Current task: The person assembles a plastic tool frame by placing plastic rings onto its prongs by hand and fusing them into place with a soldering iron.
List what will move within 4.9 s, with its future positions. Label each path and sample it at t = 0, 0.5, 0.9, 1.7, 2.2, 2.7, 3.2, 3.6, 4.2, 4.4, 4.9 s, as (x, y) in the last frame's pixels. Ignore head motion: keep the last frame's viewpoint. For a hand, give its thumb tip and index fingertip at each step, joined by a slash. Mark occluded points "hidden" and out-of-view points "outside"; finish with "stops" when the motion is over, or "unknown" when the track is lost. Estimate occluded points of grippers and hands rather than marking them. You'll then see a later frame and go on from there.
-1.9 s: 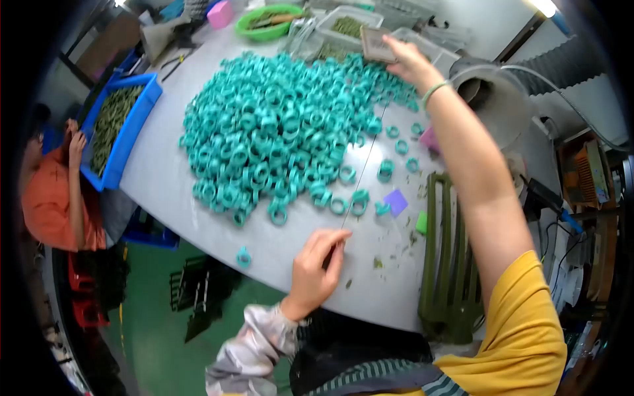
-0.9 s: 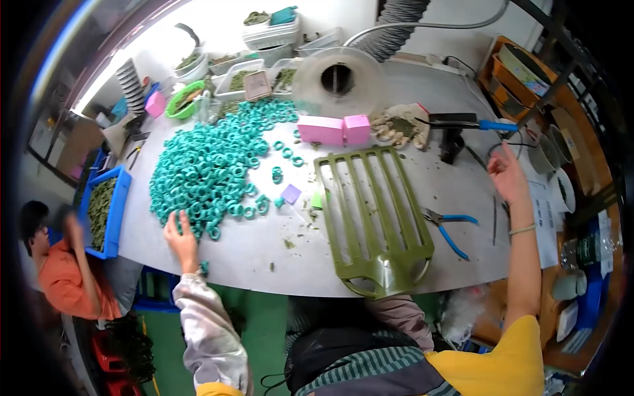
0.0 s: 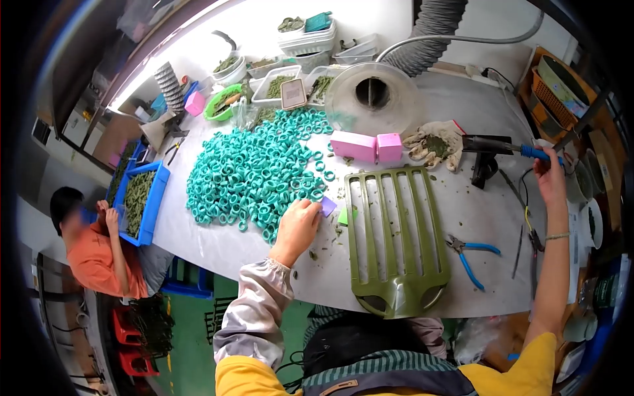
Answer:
blue-handled soldering iron: (524, 150) (487, 198) (419, 213) (406, 210) (412, 227) (420, 224) (428, 223) (428, 215) (427, 211) (430, 221) (428, 228)
teal plastic ring: hidden (325, 193) (343, 181) (347, 182) (358, 180) stops
teal plastic ring: hidden hidden hidden hidden hidden hidden (316, 181) (356, 174) (362, 179) (346, 178) (346, 178)
left hand: (318, 217)/(318, 208) (327, 199)/(331, 185) (340, 181)/(342, 170) (346, 183)/(350, 172) (296, 186)/(293, 183) (310, 177)/(314, 172) (315, 185)/(326, 175) (358, 175)/(362, 167) (363, 181)/(369, 170) (349, 170)/(353, 159) (309, 176)/(305, 173)
right hand: (546, 147)/(539, 147) (523, 207)/(510, 202) (451, 226)/(441, 220) (435, 221)/(426, 217) (448, 237)/(437, 231) (456, 237)/(446, 233) (462, 235)/(452, 231) (456, 228)/(447, 223) (454, 222)/(446, 218) (461, 231)/(451, 227) (460, 238)/(450, 234)

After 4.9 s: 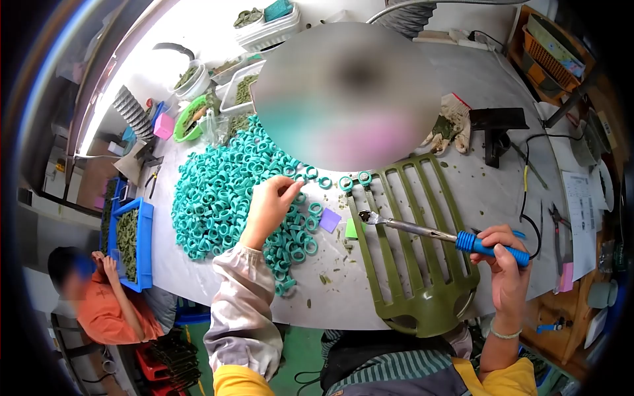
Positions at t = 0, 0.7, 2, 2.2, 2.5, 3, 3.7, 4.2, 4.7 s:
blue-handled soldering iron: (460, 241) (473, 217) (476, 234) (479, 234) (490, 229) (488, 211) (509, 231) (500, 242) (500, 244)
teal plastic ring: (299, 181) (385, 174) stops
teal plastic ring: hidden hidden hidden (291, 166) (344, 175) (398, 170) (392, 174) stops
left hand: (302, 189)/(296, 186) (385, 180)/(386, 162) (298, 160)/(300, 155) (289, 167)/(295, 156) (351, 186)/(354, 165) (409, 174)/(409, 158) (400, 274)/(388, 254) (348, 299)/(353, 282) (284, 178)/(285, 172)
right hand: (498, 247)/(485, 243) (505, 229)/(494, 225) (514, 241)/(503, 239) (516, 240)/(505, 238) (524, 239)/(514, 235) (516, 222)/(507, 218) (539, 241)/(529, 236) (533, 251)/(524, 248) (534, 253)/(524, 250)

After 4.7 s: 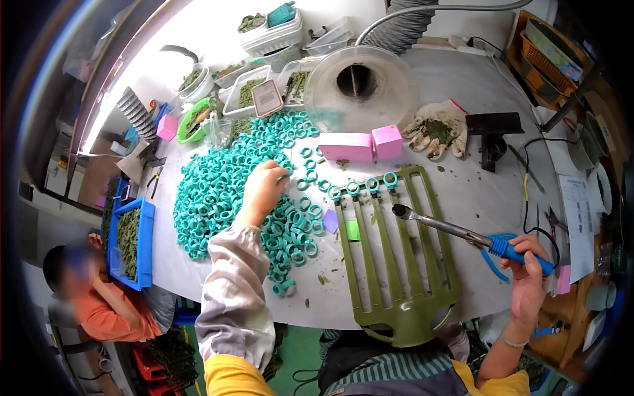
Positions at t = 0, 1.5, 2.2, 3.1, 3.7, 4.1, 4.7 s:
blue-handled soldering iron: (493, 245) (498, 237) (497, 240) (508, 229) (511, 230) (503, 244) (478, 253)
teal plastic ring: hidden hidden (294, 172) (425, 174) stops
left hand: (284, 181)/(286, 174) (348, 155)/(348, 149) (302, 172)/(298, 169) (433, 180)/(438, 165) (432, 177)/(438, 164) (319, 239)/(318, 233) (310, 210)/(306, 206)
right hand: (528, 253)/(517, 251) (528, 245)/(518, 243) (529, 250)/(519, 246) (533, 244)/(525, 238) (534, 245)/(527, 239) (533, 254)/(524, 251) (515, 261)/(504, 258)

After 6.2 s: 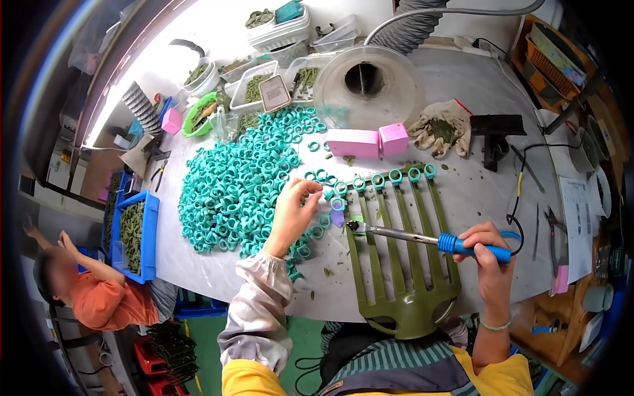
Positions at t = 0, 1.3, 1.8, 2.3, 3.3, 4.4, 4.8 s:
blue-handled soldering iron: (441, 242) (443, 246) (425, 242) (445, 257) (440, 261) (532, 278) (496, 289)
olive green pronged plastic frame: (402, 249) (402, 249) (402, 249) (402, 249) (402, 249) (373, 208) (355, 166)
teal plastic ring: (359, 184) (359, 184) (359, 184) (359, 184) (359, 184) (332, 115) (309, 87)
teal plastic ring: (341, 188) (341, 188) (341, 188) (341, 188) (341, 188) (295, 122) (275, 104)
teal plastic ring: (377, 181) (377, 181) (377, 181) (377, 181) (377, 181) (367, 114) (340, 76)
teal plastic ring: (395, 176) (395, 176) (395, 176) (395, 176) (395, 176) (395, 110) (363, 66)
teal plastic ring: (414, 174) (414, 174) (414, 174) (414, 174) (414, 174) (422, 115) (386, 64)
teal plastic ring: (430, 170) (430, 170) (430, 170) (430, 170) (430, 170) (441, 115) (401, 59)
teal plastic ring: (338, 204) (338, 204) (338, 204) (338, 204) (338, 204) (291, 162) (282, 148)
teal plastic ring: hidden (317, 220) (346, 222) (340, 220) (340, 220) (299, 199) (299, 184)
teal plastic ring: hidden hidden hidden hidden (350, 241) (309, 234) (317, 219)
left hand: (321, 198)/(319, 189) (321, 227)/(322, 214) (343, 229)/(348, 215) (324, 222)/(318, 207) (346, 247)/(352, 233) (334, 273)/(333, 252) (345, 249)/(337, 232)
right hand: (478, 245)/(467, 244) (480, 250)/(469, 249) (459, 244)/(450, 243) (480, 258)/(470, 259) (473, 264)/(464, 262) (565, 291)/(555, 286) (515, 319)/(516, 315)

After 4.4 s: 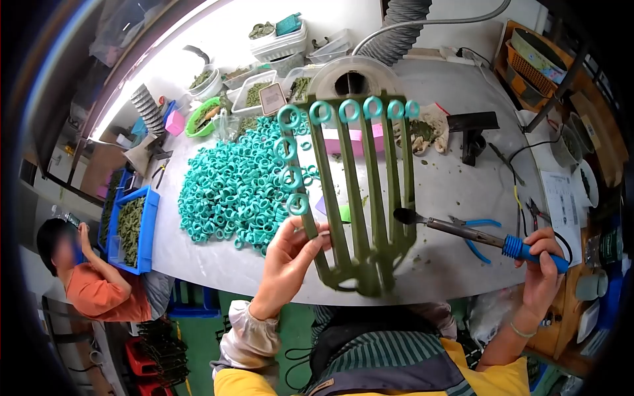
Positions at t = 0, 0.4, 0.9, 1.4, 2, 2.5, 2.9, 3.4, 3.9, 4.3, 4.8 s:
blue-handled soldering iron: (506, 245) (466, 248) (437, 269) (459, 281) (419, 299) (425, 323) (414, 315) (425, 324) (413, 318) (485, 292) (464, 290)
olive green pronged plastic frame: (355, 190) (339, 153) (355, 151) (350, 152) (354, 153) (351, 154) (353, 154) (350, 160) (352, 161) (338, 155) (333, 156)
teal plastic ring: (320, 112) (302, 89) (331, 89) (315, 92) (314, 101) (314, 93) (312, 97) (307, 89) (304, 88) (257, 110) (250, 121)
teal plastic ring: (289, 117) (274, 102) (300, 103) (281, 107) (278, 118) (280, 107) (278, 112) (274, 100) (272, 99) (227, 125) (221, 140)
teal plastic ring: (349, 111) (327, 80) (359, 83) (347, 84) (349, 90) (345, 84) (344, 87) (337, 80) (334, 80) (289, 96) (284, 104)
teal plastic ring: (372, 107) (346, 72) (378, 74) (370, 75) (374, 80) (369, 75) (370, 78) (362, 73) (359, 73) (321, 83) (315, 87)
teal plastic ring: (395, 110) (365, 69) (396, 74) (393, 75) (400, 79) (393, 75) (394, 76) (386, 72) (383, 71) (356, 77) (348, 78)
teal plastic ring: (412, 110) (378, 65) (407, 70) (408, 70) (417, 73) (409, 70) (411, 70) (404, 68) (402, 69) (383, 69) (375, 67)
teal plastic ring: (285, 148) (278, 136) (303, 143) (284, 145) (281, 156) (284, 144) (281, 150) (278, 137) (275, 134) (236, 155) (233, 170)
teal plastic ring: (290, 178) (291, 165) (312, 175) (297, 176) (296, 185) (297, 175) (294, 180) (292, 167) (290, 165) (253, 179) (253, 192)
teal plastic ring: (297, 204) (304, 190) (322, 200) (309, 200) (309, 209) (311, 200) (309, 205) (305, 194) (301, 191) (270, 198) (270, 211)
left hand: (319, 239)/(318, 221) (327, 217)/(321, 201) (329, 214)/(327, 196) (325, 210)/(321, 196) (325, 216)/(322, 202) (326, 212)/(321, 198) (326, 216)/(320, 206) (323, 211)/(317, 199) (321, 210)/(318, 199) (290, 204)/(294, 190) (291, 217)/(293, 204)
right hand: (543, 253)/(532, 251) (492, 279)/(490, 271) (450, 306)/(448, 300) (474, 312)/(474, 311) (427, 342)/(428, 333) (438, 356)/(436, 353) (428, 348)/(428, 343) (436, 356)/(436, 354) (427, 349)/(423, 349) (496, 322)/(496, 321) (475, 322)/(475, 318)

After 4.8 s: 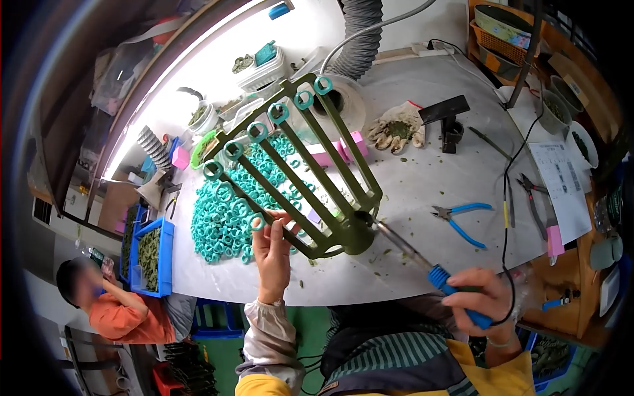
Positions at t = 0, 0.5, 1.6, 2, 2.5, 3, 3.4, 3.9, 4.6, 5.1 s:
blue-handled soldering iron: (434, 272) (376, 290) (499, 223) (496, 215) (472, 215) (421, 233) (407, 234) (422, 246) stops
olive green pronged plastic frame: (300, 168) (298, 173) (371, 237) (386, 228) stops
teal plastic ring: (233, 150) (247, 154) (314, 186) (340, 178) stops
teal plastic ring: (212, 169) (223, 177) (298, 193) (326, 183) stops
teal plastic ring: (258, 132) (272, 133) (329, 178) (355, 172) stops
teal plastic ring: (278, 113) (293, 112) (343, 171) (368, 166) stops
teal plastic ring: (303, 99) (318, 100) (360, 164) (383, 161) stops
teal plastic ring: (323, 84) (335, 85) (374, 157) (395, 156) stops
teal plastic ring: (225, 192) (236, 201) (296, 207) (325, 196) stops
teal plastic ring: (242, 208) (253, 218) (301, 221) (328, 208) stops
teal plastic ring: (257, 222) (268, 231) (307, 234) (331, 220) stops
teal plastic ring: hidden hidden hidden hidden (306, 189) (324, 237) (338, 235) stops
left hand: (273, 225)/(275, 214) (286, 233)/(281, 221) (319, 247)/(329, 243) (335, 235)/(341, 239) (306, 193)/(305, 185) (328, 242)/(329, 229) (337, 241)/(340, 228) (300, 235)/(302, 223) (329, 261)/(330, 253) (334, 256)/(336, 242)
right hand: (455, 305)/(447, 299) (389, 330)/(381, 322) (517, 261)/(511, 250) (528, 241)/(516, 235) (508, 229)/(496, 227) (457, 228)/(446, 229) (441, 226)/(429, 229) (459, 237)/(447, 241) stops

